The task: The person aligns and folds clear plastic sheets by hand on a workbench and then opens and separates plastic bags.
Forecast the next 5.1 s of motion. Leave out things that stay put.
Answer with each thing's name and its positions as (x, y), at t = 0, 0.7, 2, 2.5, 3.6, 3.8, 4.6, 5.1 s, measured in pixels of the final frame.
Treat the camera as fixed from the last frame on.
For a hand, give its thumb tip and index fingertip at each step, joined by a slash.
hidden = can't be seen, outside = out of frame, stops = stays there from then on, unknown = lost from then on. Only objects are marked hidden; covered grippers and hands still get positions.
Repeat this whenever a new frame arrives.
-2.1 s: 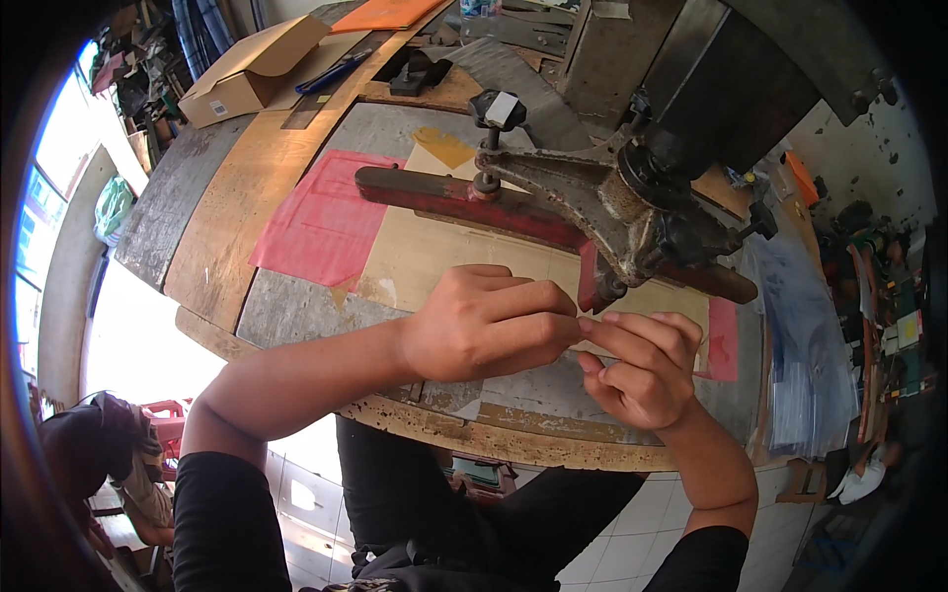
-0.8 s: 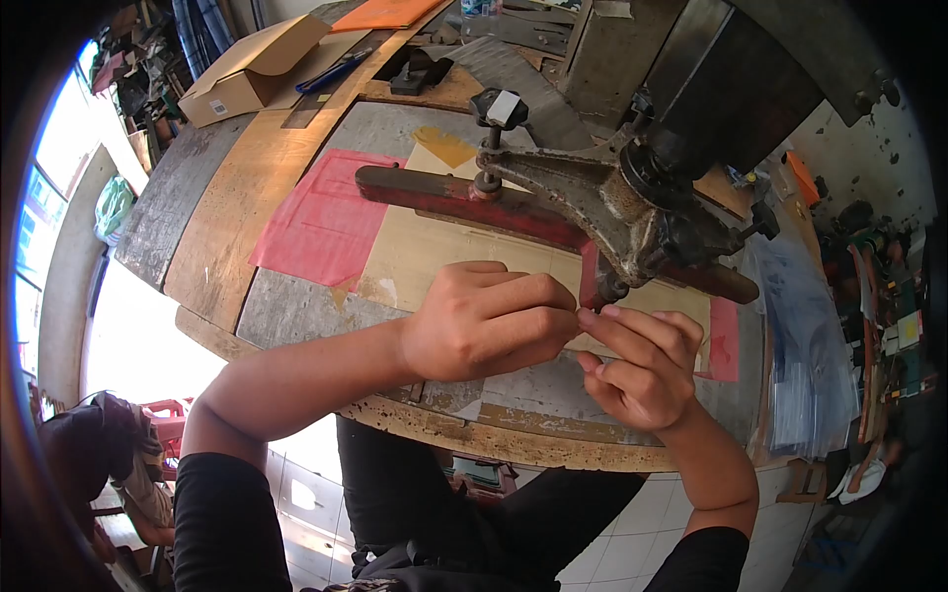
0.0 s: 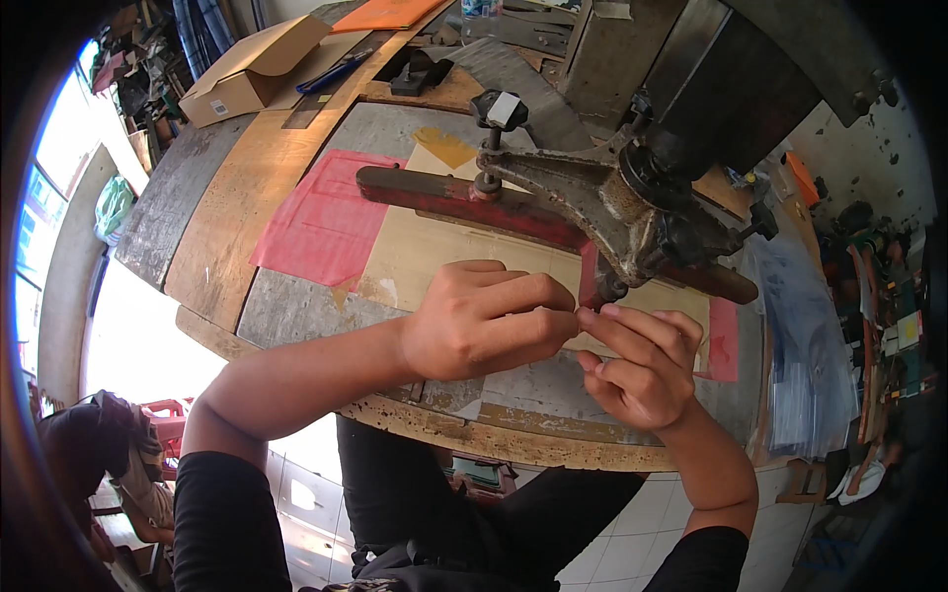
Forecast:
clear plastic sheet: (578, 326) (579, 327) (599, 353) (601, 355) (600, 352) (600, 352) (607, 351) (668, 389)
left hand: (555, 332)/(565, 323) (554, 334)/(568, 323) (547, 372)/(580, 361) (550, 372)/(580, 364) (551, 368)/(579, 353) (548, 370)/(581, 357) (539, 366)/(582, 347) (566, 359)/(569, 355)
right hand: (582, 355)/(607, 365) (582, 355)/(605, 368) (596, 363)/(641, 372) (595, 366)/(634, 372) (595, 358)/(634, 369) (599, 357)/(636, 371) (595, 358)/(630, 371) (702, 405)/(710, 409)

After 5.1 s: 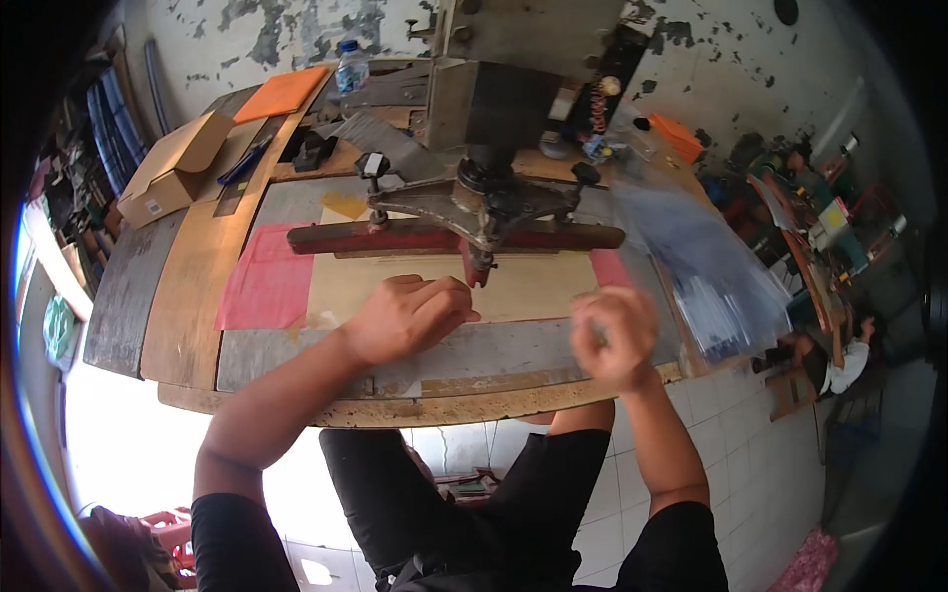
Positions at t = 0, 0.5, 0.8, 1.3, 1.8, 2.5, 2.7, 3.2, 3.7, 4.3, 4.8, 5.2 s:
clear plastic sheet: (545, 311) (717, 312) (758, 288) (726, 316) (694, 283) hidden hidden hidden hidden hidden hidden hidden
clear plastic sheet: hidden hidden hidden hidden hidden (720, 291) (745, 283) (526, 457) (547, 436) (499, 470) (485, 483) (452, 493)
left hand: (464, 318)/(460, 308) (474, 339)/(474, 332) (481, 358)/(484, 354) (479, 408)/(479, 396) (483, 409)/(475, 387) (476, 405)/(468, 386) (477, 406)/(468, 389) (511, 459)/(513, 402) (507, 463)/(516, 453) (490, 519)/(470, 499) (352, 485)/(389, 482) (294, 452)/(330, 456)
right hand: (581, 315)/(583, 311) (740, 321)/(743, 317) (773, 299)/(770, 299) (686, 346)/(695, 326) (674, 324)/(670, 292) (744, 318)/(750, 314) (792, 270)/(793, 271) (525, 494)/(523, 492) (580, 442)/(594, 396) (550, 477)/(554, 472) (514, 476)/(568, 425) (565, 462)/(569, 457)

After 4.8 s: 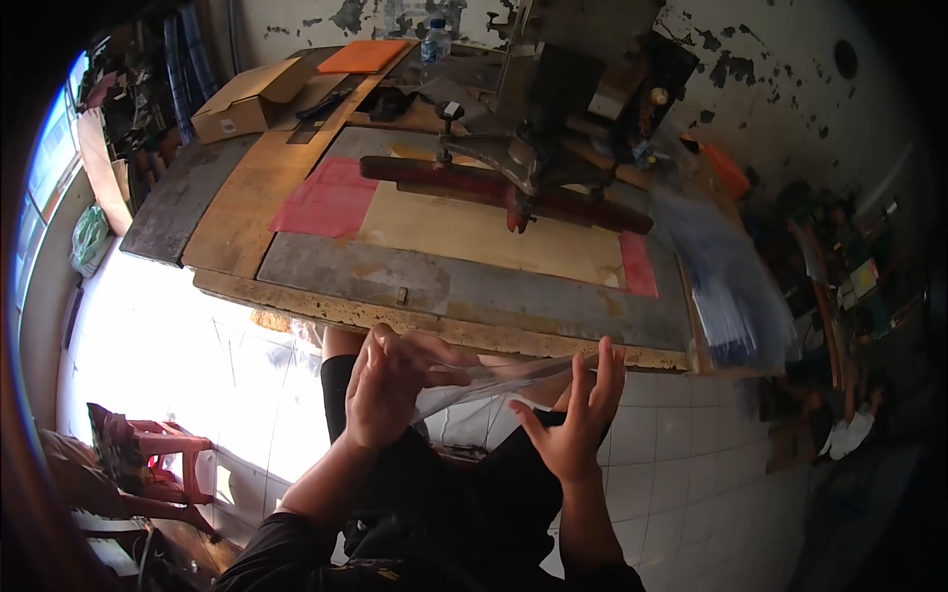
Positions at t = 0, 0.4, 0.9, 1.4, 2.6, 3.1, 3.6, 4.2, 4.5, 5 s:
clear plastic sheet: (489, 385) (455, 389) (472, 388) (566, 412) (526, 408) (537, 396) (511, 416) (503, 441) (482, 425) (484, 441)
left hand: (369, 347)/(402, 357) (324, 314)/(359, 312) (264, 320)/(288, 300) (490, 366)/(491, 348) (451, 385)/(420, 405) (448, 373)/(444, 370) (432, 362)/(451, 389) (483, 411)/(490, 421) (484, 436)/(490, 433) (482, 450)/(484, 443)
right hand: (514, 401)/(575, 351) (565, 399)/(569, 394) (681, 386)/(676, 382) (683, 399)/(679, 396) (669, 412)/(672, 414) (690, 407)/(688, 397) (680, 414)/(680, 408) (567, 461)/(587, 389) (472, 463)/(502, 390) (468, 483)/(494, 401)

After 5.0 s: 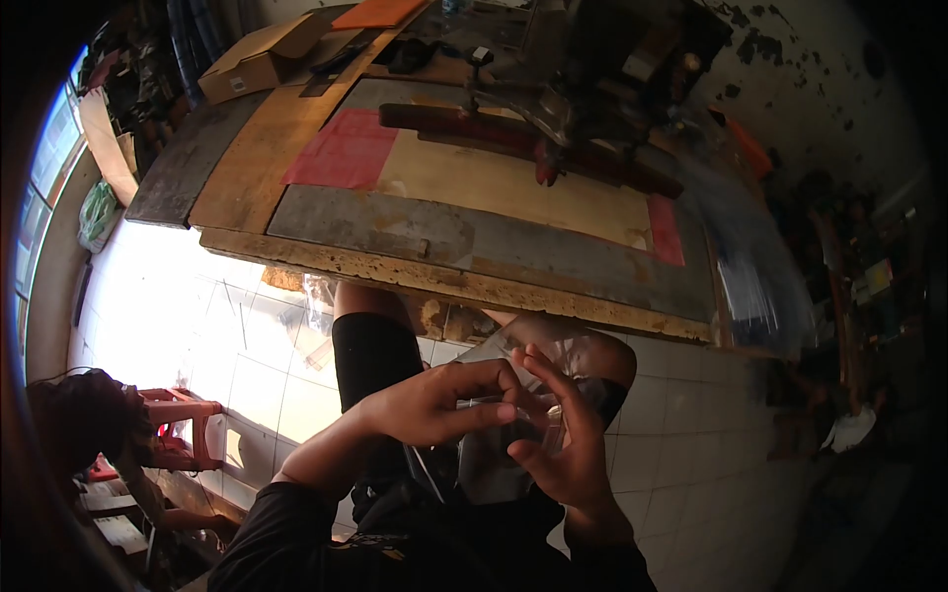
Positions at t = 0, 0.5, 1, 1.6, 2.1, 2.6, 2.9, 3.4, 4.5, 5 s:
clear plastic sheet: (511, 407) (496, 410) (483, 370) (468, 360) (463, 397) (470, 421) (463, 430) (469, 426) (455, 429) (445, 426)
left hand: (508, 417)/(510, 408) (510, 391)/(526, 387) (499, 382)/(513, 372) (506, 380)/(519, 364) (491, 373)/(506, 355) (482, 371)/(500, 357) (468, 371)/(477, 349) (475, 359)/(474, 341) (476, 370)/(474, 340) (472, 361)/(472, 331)
right hand: (492, 452)/(523, 363) (504, 415)/(526, 350) (503, 391)/(509, 352) (513, 377)/(518, 346) (503, 364)/(502, 338) (503, 363)/(501, 338) (476, 363)/(471, 338) (483, 345)/(476, 324) (486, 356)/(482, 332) (473, 352)/(471, 325)

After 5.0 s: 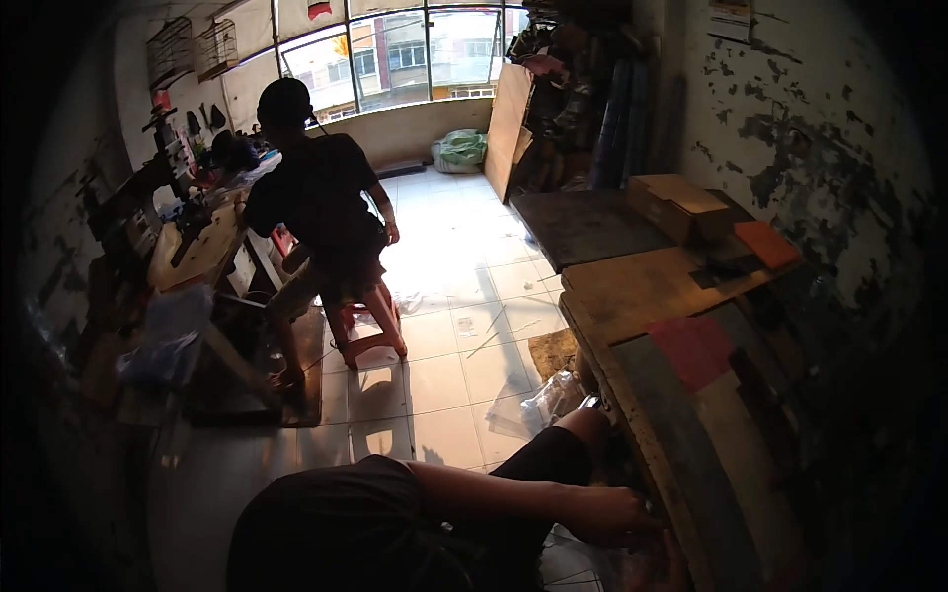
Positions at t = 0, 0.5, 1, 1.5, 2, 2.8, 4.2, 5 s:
clear plastic sheet: (578, 559) (591, 565) (593, 566) outside outside (670, 578) stops
left hand: (636, 545)/(653, 531) (653, 557)/(668, 547) (652, 557)/(674, 549) (658, 578)/(672, 577) (666, 579)/(672, 580) (687, 553)/(683, 553) stops
right hand: (654, 541)/(668, 527) (675, 555)/(685, 544) (673, 558)/(681, 550) (674, 585)/(688, 574) (676, 591)/(690, 584) (699, 562)/(710, 554) (707, 559)/(713, 552) (707, 558)/(710, 551)

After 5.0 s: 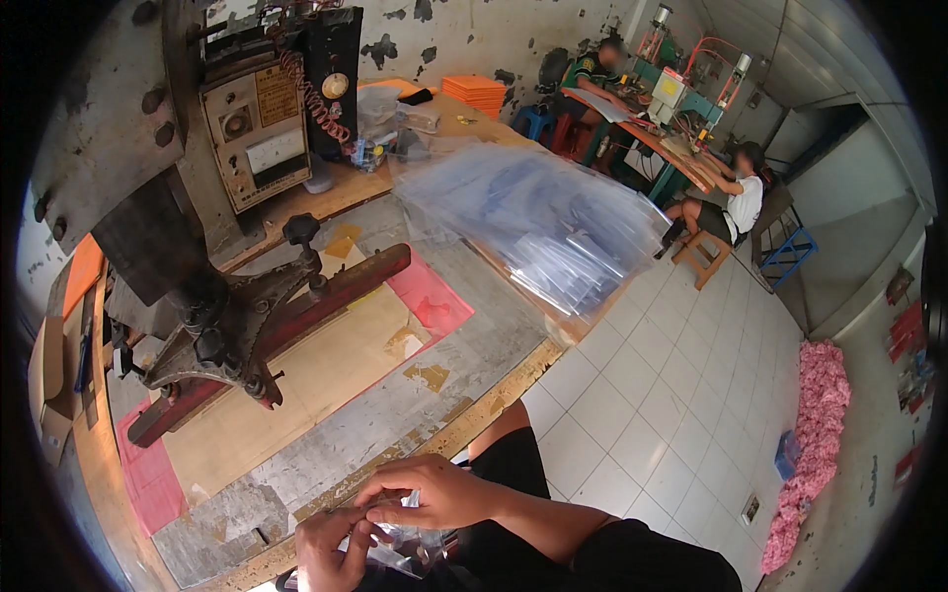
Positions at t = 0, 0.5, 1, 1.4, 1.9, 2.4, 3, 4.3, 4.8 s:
clear plastic sheet: (403, 545) (403, 546) (403, 546) (417, 548) (439, 567) (461, 591) outside (452, 587) (448, 577)
left hand: (364, 520)/(365, 508) (365, 517)/(372, 518) (361, 519)/(367, 508) (372, 523)/(374, 515) (385, 531)/(376, 518) (407, 576)/(394, 561) (417, 590)/(416, 582) (369, 575)/(371, 566) (381, 556)/(382, 547)
right hand: (374, 518)/(363, 501) (375, 517)/(363, 500) (373, 517)/(362, 499) (373, 518)/(365, 498) (379, 528)/(366, 509) (411, 578)/(389, 558) (427, 591)/(405, 573) (414, 587)/(398, 572) (407, 565)/(391, 549)

